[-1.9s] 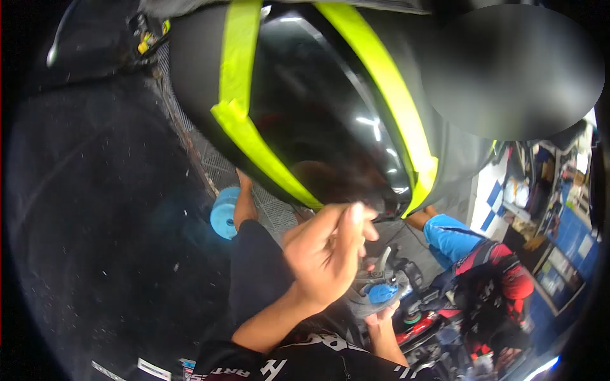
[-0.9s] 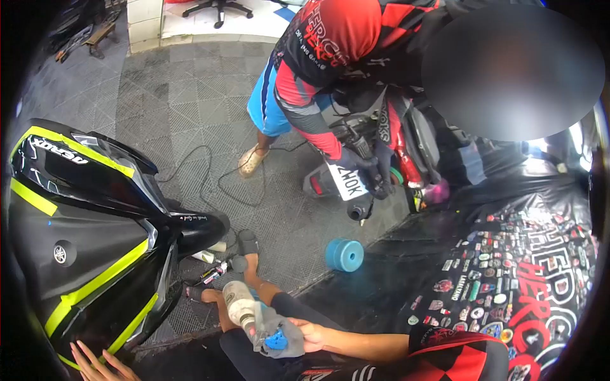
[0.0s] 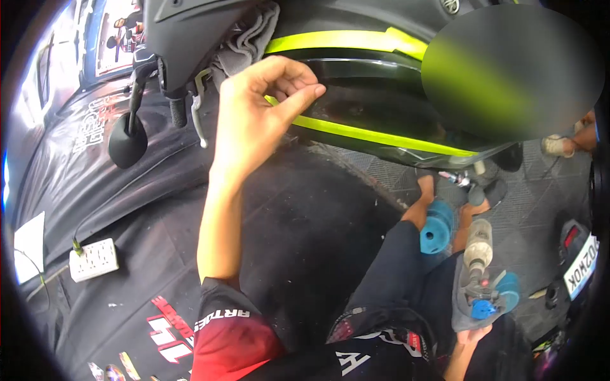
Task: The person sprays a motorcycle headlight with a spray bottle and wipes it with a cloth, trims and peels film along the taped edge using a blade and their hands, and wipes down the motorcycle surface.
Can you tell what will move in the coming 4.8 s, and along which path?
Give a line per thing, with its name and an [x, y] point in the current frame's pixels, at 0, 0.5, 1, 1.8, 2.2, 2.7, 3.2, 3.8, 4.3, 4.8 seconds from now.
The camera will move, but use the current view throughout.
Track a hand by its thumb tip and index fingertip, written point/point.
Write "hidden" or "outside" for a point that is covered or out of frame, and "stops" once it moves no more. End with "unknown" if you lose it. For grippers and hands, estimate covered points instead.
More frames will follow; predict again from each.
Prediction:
translucent spray bottle with grey trigger: [478, 252] [451, 232] [455, 231] [457, 232] [456, 232] [460, 232] [462, 231] [451, 218] [423, 204] [358, 179]
grey cloth with blue clay lump: [476, 307] [451, 292] [455, 290] [456, 292] [456, 291] [458, 293] [460, 291] [451, 284] [414, 296] [415, 287]
left hand: [316, 89]/[310, 85] [315, 81]/[310, 77] [320, 84]/[313, 77] [324, 85]/[316, 81] [328, 84]/[320, 83] [327, 83]/[319, 84] [403, 232]/[398, 224] [359, 144]/[350, 98] [379, 283]/[416, 238] [351, 276]/[384, 208]
right hand: [490, 318]/[489, 283] [470, 308]/[471, 273] [469, 300]/[471, 267] [471, 300]/[468, 273] [471, 301]/[470, 274] [474, 304]/[469, 275] [475, 304]/[475, 269] [468, 295]/[463, 259] [425, 322]/[412, 293] [461, 281]/[418, 259]

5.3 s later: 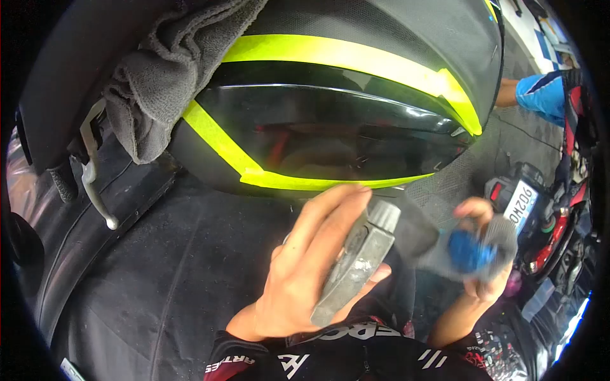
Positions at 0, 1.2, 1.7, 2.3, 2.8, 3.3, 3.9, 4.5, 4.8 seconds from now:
translucent spray bottle with grey trigger: [355, 259] [331, 233] [347, 243] [354, 245] [354, 249] [346, 281] [359, 250] [373, 250] [380, 250]
grey cloth with blue clay lump: [472, 251] [402, 169] [395, 168] [391, 164] [384, 174] [264, 141] [401, 166] [425, 199] [462, 164]
left hand: [383, 260]/[365, 192] [352, 280]/[331, 244] [370, 269]/[365, 243] [372, 273]/[370, 248] [373, 274]/[372, 248] [360, 277]/[359, 258] [369, 267]/[364, 244] [363, 272]/[365, 252] [383, 259]/[380, 238]
right hand: [490, 253]/[471, 229] [384, 189]/[400, 160] [402, 187]/[394, 148] [372, 179]/[386, 153] [382, 182]/[391, 155] [301, 182]/[303, 150] [393, 177]/[409, 164] [311, 168]/[329, 138] [465, 163]/[476, 155]

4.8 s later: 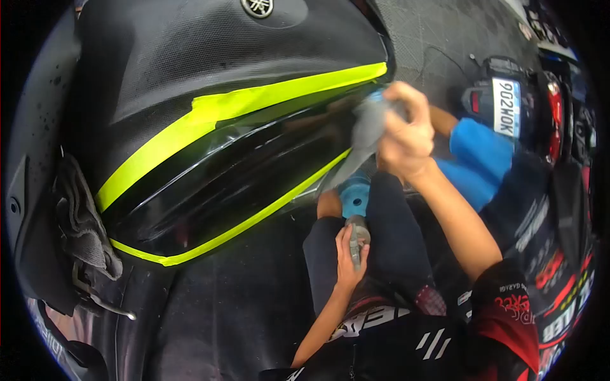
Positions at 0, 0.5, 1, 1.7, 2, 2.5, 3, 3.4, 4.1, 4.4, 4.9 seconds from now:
translucent spray bottle with grey trigger: [357, 236] [359, 241] [360, 245] [359, 248] [361, 244] [351, 255] [364, 306] [370, 339] [584, 194] hidden hidden
grey cloth with blue clay lump: [367, 129] [393, 143] [186, 254] [247, 270] [188, 204] [284, 237] [435, 262] [511, 254] [586, 166] hidden hidden
left hand: [366, 244]/[352, 225] [377, 252]/[367, 234] [372, 246]/[355, 231] [368, 247]/[350, 235] [374, 245]/[356, 232] [372, 251]/[353, 239] [392, 304]/[370, 294] [383, 345]/[374, 334] [586, 208]/[582, 190] unknown
right hand: [376, 122]/[374, 110] [228, 263]/[221, 245] [204, 261]/[187, 274] [250, 276]/[231, 272] [162, 318]/[153, 312] [294, 246]/[276, 231] [490, 246]/[487, 218] [521, 277]/[521, 250] [588, 172]/[585, 152] unknown

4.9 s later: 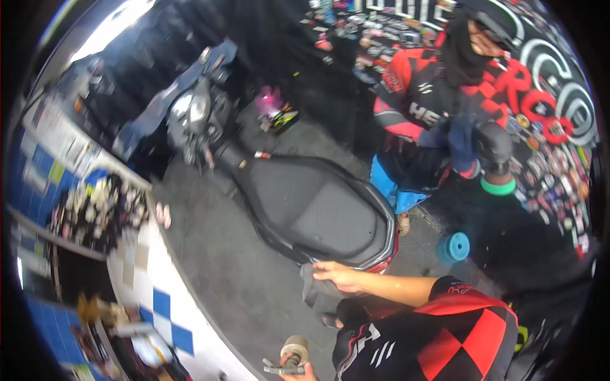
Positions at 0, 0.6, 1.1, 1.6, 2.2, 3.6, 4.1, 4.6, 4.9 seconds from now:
translucent spray bottle with grey trigger: [293, 355] [172, 279] [134, 202] [142, 133] [181, 92] [259, 108] stops
grey cloth with blue clay lump: [315, 288] [221, 232] [148, 179] [150, 127] [182, 95] [270, 126] [280, 124] [281, 131] [282, 129]
left hand: [307, 358]/[268, 363] [156, 270]/[156, 273] [126, 193]/[128, 194] [135, 128]/[137, 130] [177, 88]/[179, 88] [257, 104]/[257, 104] [258, 101]/[259, 103] [284, 106]/[285, 107] [284, 110]/[286, 110]
right hand: [312, 274]/[308, 268] [203, 227]/[207, 224] [145, 176]/[147, 175] [149, 125]/[150, 125] [183, 93]/[184, 93] [270, 123]/[272, 125] [279, 121]/[279, 121] [275, 126]/[276, 130] [275, 124]/[276, 127]

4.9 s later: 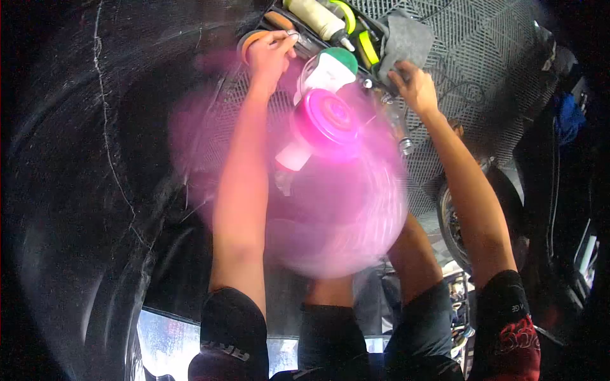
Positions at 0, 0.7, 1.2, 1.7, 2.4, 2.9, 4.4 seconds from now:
small metal blade: [294, 34] [300, 350] hidden hidden hidden hidden hidden
left hand: [295, 36]/[290, 32] [290, 354]/[287, 350] outside outside unknown
right hand: [390, 72]/[397, 68] [427, 360]/[450, 330] [438, 360]/[437, 350] [483, 368]/[485, 359] unknown

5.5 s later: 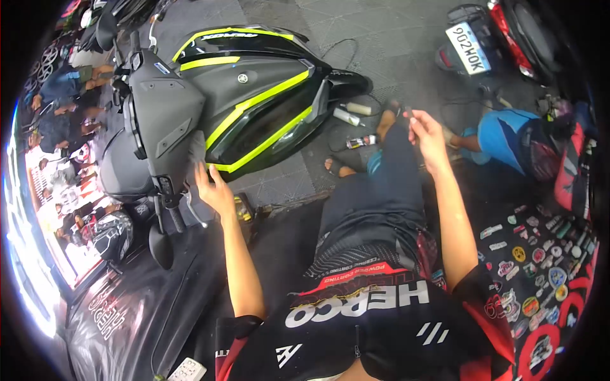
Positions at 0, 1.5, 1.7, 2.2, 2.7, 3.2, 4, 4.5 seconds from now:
grey microfiber towel: [197, 148] [268, 248] [275, 245] [257, 184] [255, 154] stops
small metal blade: [408, 114] [373, 166] [326, 151] [247, 130] [248, 130] [249, 131] [251, 131] [255, 131]
left hand: [212, 166]/[202, 162] [259, 234]/[263, 226] [276, 225]/[270, 221] [258, 181]/[248, 164] [264, 157]/[251, 133] [259, 160]/[249, 135] [261, 159]/[251, 135] [264, 157]/[254, 135]
right hand: [412, 120]/[406, 116] [375, 170]/[376, 163] [329, 157]/[328, 151] [257, 128]/[253, 125] [259, 127]/[250, 123] [260, 127]/[250, 124] [263, 126]/[254, 123] [264, 134]/[258, 127]

